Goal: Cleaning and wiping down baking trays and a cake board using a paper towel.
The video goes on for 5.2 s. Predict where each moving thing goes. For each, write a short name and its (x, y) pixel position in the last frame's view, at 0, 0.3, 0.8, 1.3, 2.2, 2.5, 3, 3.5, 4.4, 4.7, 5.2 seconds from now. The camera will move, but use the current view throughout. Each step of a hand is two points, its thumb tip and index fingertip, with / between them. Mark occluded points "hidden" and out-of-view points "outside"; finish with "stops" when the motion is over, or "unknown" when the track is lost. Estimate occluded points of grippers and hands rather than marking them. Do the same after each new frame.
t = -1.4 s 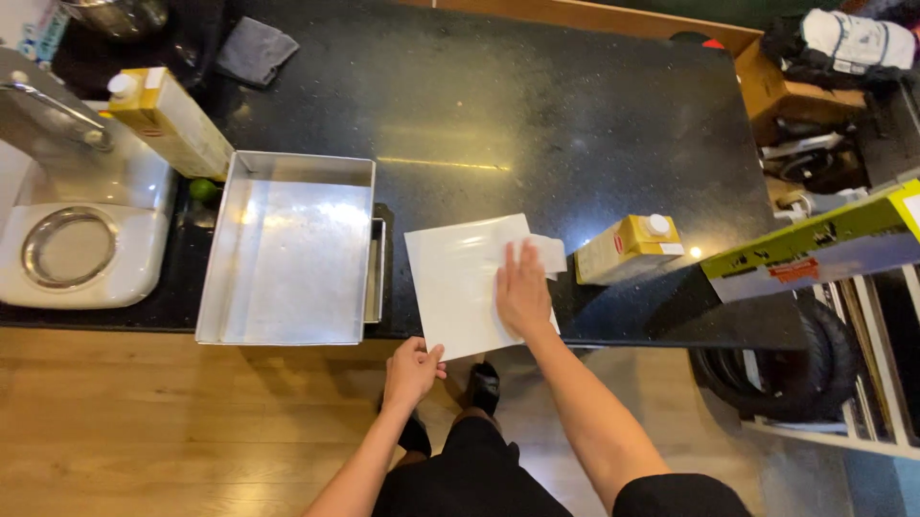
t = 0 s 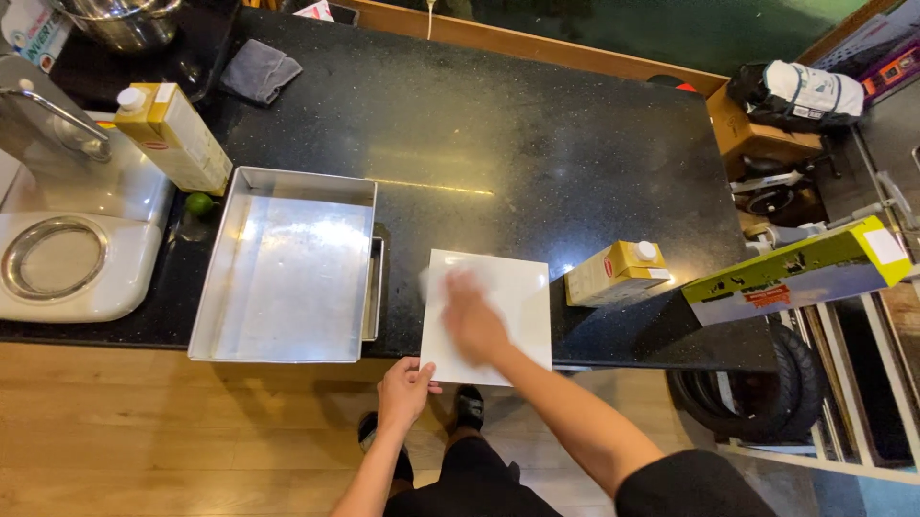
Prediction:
white square cake board: (487, 317) (486, 311) (481, 316) (495, 317) (466, 292) (468, 296) (471, 304) (478, 309) (441, 331) stops
white paper towel: (454, 286) (529, 265) (454, 256) (425, 306) (499, 256) (485, 355) (436, 344) (420, 303) (466, 368) (477, 371) (439, 392)
left hand: (430, 368)/(428, 369) (428, 365)/(425, 362) (429, 369)/(425, 365) (426, 366)/(424, 362) (411, 355)/(410, 356) (416, 362)/(418, 365) (414, 375)/(415, 372) (415, 380)/(417, 381) (443, 379)/(434, 362) (459, 369)/(451, 350) (414, 384)/(422, 375)
right hand: (451, 316)/(454, 280) (491, 294)/(497, 266) (434, 294)/(435, 259) (433, 328)/(434, 297) (463, 282)/(474, 252) (462, 390)/(473, 344) (440, 377)/(438, 335) (419, 338)/(416, 301) (486, 360)/(480, 342) (488, 375)/(478, 354) (470, 401)/(443, 389)

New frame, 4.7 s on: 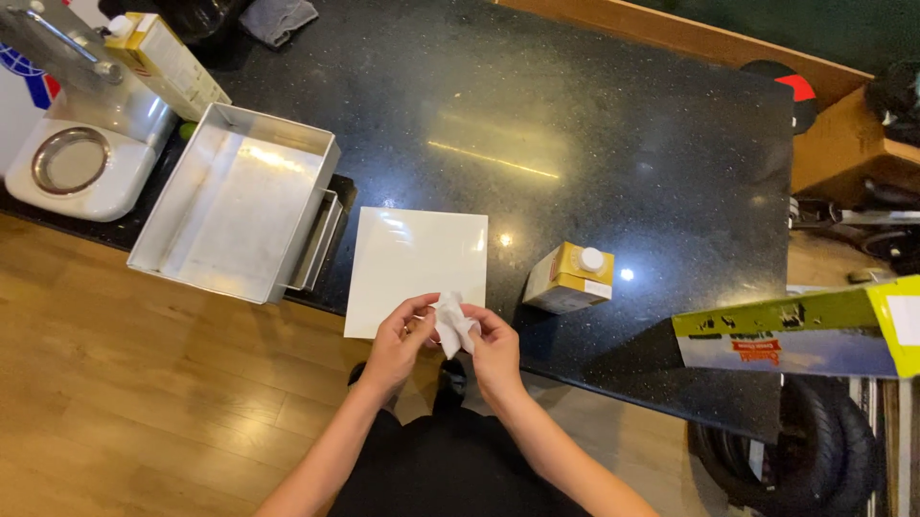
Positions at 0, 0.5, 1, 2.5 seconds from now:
white paper towel: (451, 325) (410, 332) (382, 327) hidden
left hand: (432, 317)/(434, 297) (389, 318)/(400, 312) (393, 312)/(395, 335) (468, 347)/(446, 295)
right hand: (461, 332)/(458, 309) (436, 349)/(416, 331) (451, 359)/(441, 351) (472, 279)/(457, 300)

